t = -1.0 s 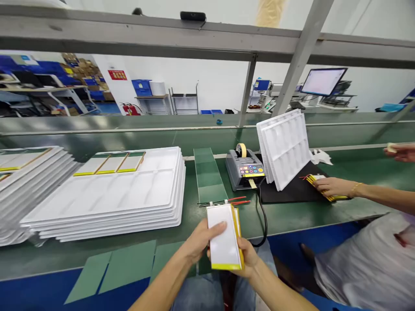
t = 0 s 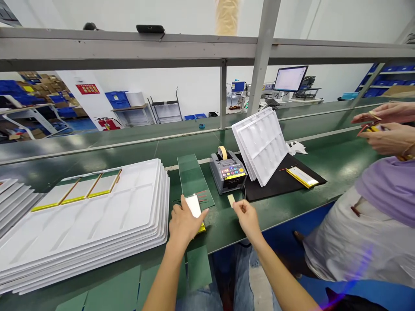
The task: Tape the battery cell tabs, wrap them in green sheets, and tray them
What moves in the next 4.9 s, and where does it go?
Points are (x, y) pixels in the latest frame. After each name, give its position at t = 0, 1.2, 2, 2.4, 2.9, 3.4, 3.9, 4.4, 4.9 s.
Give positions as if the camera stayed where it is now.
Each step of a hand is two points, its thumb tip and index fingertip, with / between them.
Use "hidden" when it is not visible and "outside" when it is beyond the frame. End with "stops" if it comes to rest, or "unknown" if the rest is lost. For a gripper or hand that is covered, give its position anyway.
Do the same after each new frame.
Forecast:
silver battery cell with yellow edges: (193, 210) outside outside (222, 295) (224, 296) (226, 306) outside outside (210, 291)
beige tape piece: (231, 200) (223, 219) (215, 221) (228, 223) (224, 222) (221, 221) (240, 298) (239, 291) (228, 273)
beige tape piece: hidden (236, 264) (232, 268) (229, 272) (227, 277) (228, 288) (217, 280) (217, 280) (211, 272)
left hand: (204, 208)/(181, 196) outside/(231, 307) outside/(230, 299) (230, 304)/(217, 249) (230, 306)/(228, 281) outside/(224, 307) outside/(218, 310) outside/(215, 310) (214, 294)/(211, 276)
right hand: (234, 201)/(236, 208) (234, 266)/(225, 226) (230, 284)/(218, 226) (226, 274)/(227, 229) (228, 272)/(225, 231) (226, 286)/(221, 230) (236, 303)/(248, 286) (236, 308)/(241, 285) (225, 277)/(225, 270)

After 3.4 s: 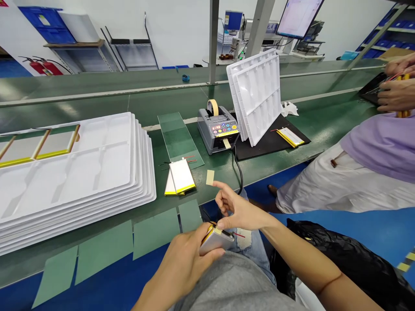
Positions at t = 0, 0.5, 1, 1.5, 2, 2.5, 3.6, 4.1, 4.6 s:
silver battery cell with yellow edges: (215, 243) (195, 266) (196, 265) (200, 235) (200, 237) (203, 243) (194, 251) (196, 250) (197, 254)
green insulating sheet: (190, 215) (190, 215) (190, 215) (190, 215) (190, 215) (190, 215) (190, 215) (187, 217) (203, 229)
beige tape piece: (210, 177) (229, 237) (227, 232) (217, 220) (214, 225) (214, 229) hidden hidden hidden
beige tape piece: (218, 231) (207, 226) (207, 226) (200, 221) (201, 227) (204, 234) hidden hidden hidden
left hand: (221, 246)/(213, 244) (215, 254)/(208, 247) (210, 252)/(205, 247) (204, 236)/(200, 224) (205, 242)/(201, 228) (208, 246)/(208, 234) (198, 229)/(199, 230) (198, 227)/(201, 234) (203, 236)/(194, 211)
right hand: (216, 230)/(210, 185) (225, 241)/(236, 227) (224, 243)/(229, 227) (215, 223)/(215, 218) (217, 223)/(219, 222) (215, 233)/(212, 222) (201, 218)/(195, 221) (195, 220)/(194, 220) (216, 216)/(216, 204)

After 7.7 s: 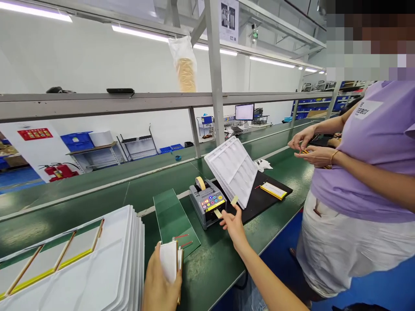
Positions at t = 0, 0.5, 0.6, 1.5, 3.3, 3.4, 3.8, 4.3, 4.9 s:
silver battery cell with yellow edges: (169, 263) outside outside outside hidden hidden hidden hidden outside
beige tape piece: (234, 201) (232, 217) (229, 227) (205, 274) hidden hidden hidden (199, 273) (196, 259)
beige tape piece: (219, 213) (226, 244) (231, 262) outside hidden hidden hidden hidden outside
right hand: (223, 209)/(231, 204) (232, 243)/(233, 225) (235, 256)/(231, 234) outside/(211, 281) (252, 214)/(262, 223) (252, 212)/(262, 222) (238, 225)/(234, 218) outside/(203, 292) (211, 298)/(206, 274)

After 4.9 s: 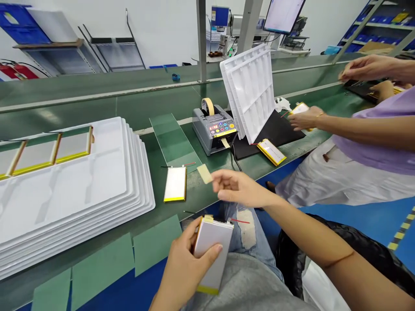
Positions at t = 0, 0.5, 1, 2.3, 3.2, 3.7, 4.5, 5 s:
silver battery cell with yellow edges: (211, 256) (210, 267) (208, 264) (208, 245) (219, 247) (185, 270) (176, 279) (177, 268)
green insulating sheet: (169, 237) (169, 237) (169, 237) (169, 237) (169, 237) (169, 237) (166, 241) (183, 250)
beige tape piece: (205, 174) (234, 224) (231, 222) (223, 226) (227, 220) hidden hidden hidden
beige tape piece: (208, 219) (209, 224) (206, 225) (208, 236) (211, 221) hidden hidden hidden
left hand: (219, 241)/(209, 220) (221, 251)/(213, 230) (217, 251)/(207, 227) (212, 251)/(203, 230) (221, 236)/(210, 223) (190, 248)/(187, 247) (173, 249)/(175, 263) (186, 269)/(180, 244)
right hand: (217, 203)/(210, 186) (231, 234)/(241, 219) (229, 235)/(221, 213) (225, 226)/(228, 226) (227, 230)/(226, 221) (189, 259)/(182, 242) (174, 243)/(174, 247) (193, 237)/(193, 223)

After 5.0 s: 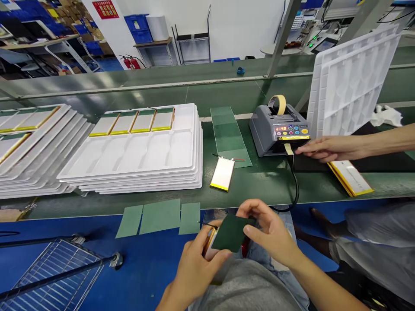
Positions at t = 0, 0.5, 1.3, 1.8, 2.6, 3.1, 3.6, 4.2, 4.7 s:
silver battery cell with yellow edges: (217, 244) (231, 263) (152, 116) (174, 120) (182, 115) stops
silver battery cell with yellow edges: (222, 174) (222, 174) (222, 174) (222, 174) (222, 174) (225, 168) (232, 202) (251, 268) (248, 263)
green insulating sheet: (232, 233) (250, 267) (163, 99) (179, 110) (182, 106) stops
beige tape piece: hidden hidden (285, 149) (285, 149) (285, 149) (312, 147) (322, 136) (259, 183) (246, 182)
beige tape piece: hidden hidden hidden hidden hidden hidden (291, 146) (275, 230) (265, 224)
left hand: (225, 250)/(221, 226) (241, 278)/(230, 225) (169, 105)/(163, 92) (175, 106)/(169, 109) (214, 120)/(215, 114) (225, 173)/(217, 156) (232, 192)/(237, 191) (267, 273)/(264, 243) (258, 265)/(258, 236)
right hand: (244, 227)/(242, 214) (239, 254)/(244, 254) (249, 197)/(250, 198) unknown

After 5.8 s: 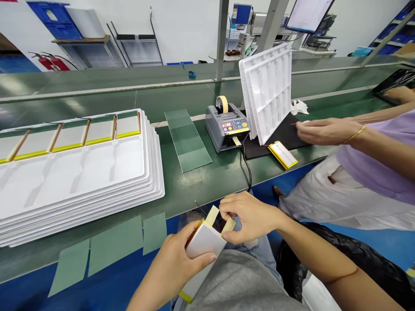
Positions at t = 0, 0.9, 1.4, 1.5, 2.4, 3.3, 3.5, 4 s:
silver battery cell with yellow edges: (202, 257) (209, 237) (209, 238) (209, 239) (199, 241) (196, 247) (197, 254) (177, 263)
beige tape piece: (228, 227) hidden hidden hidden hidden (209, 232) (202, 235) (188, 241)
beige tape piece: (211, 216) hidden hidden hidden (199, 228) (198, 239) (201, 248) (173, 245)
left hand: (212, 252)/(210, 228) (208, 244)/(210, 217) (210, 246)/(208, 224) (212, 245)/(208, 224) (204, 244)/(196, 227) (199, 251)/(195, 239) (198, 258)/(197, 247) (185, 259)/(173, 244)
right hand: (226, 238)/(233, 222) (212, 223)/(215, 222) (214, 223)/(217, 227) (213, 225)/(217, 228) (211, 226)/(211, 226) (211, 229)/(214, 235) (209, 248)/(213, 235) (187, 253)/(188, 241)

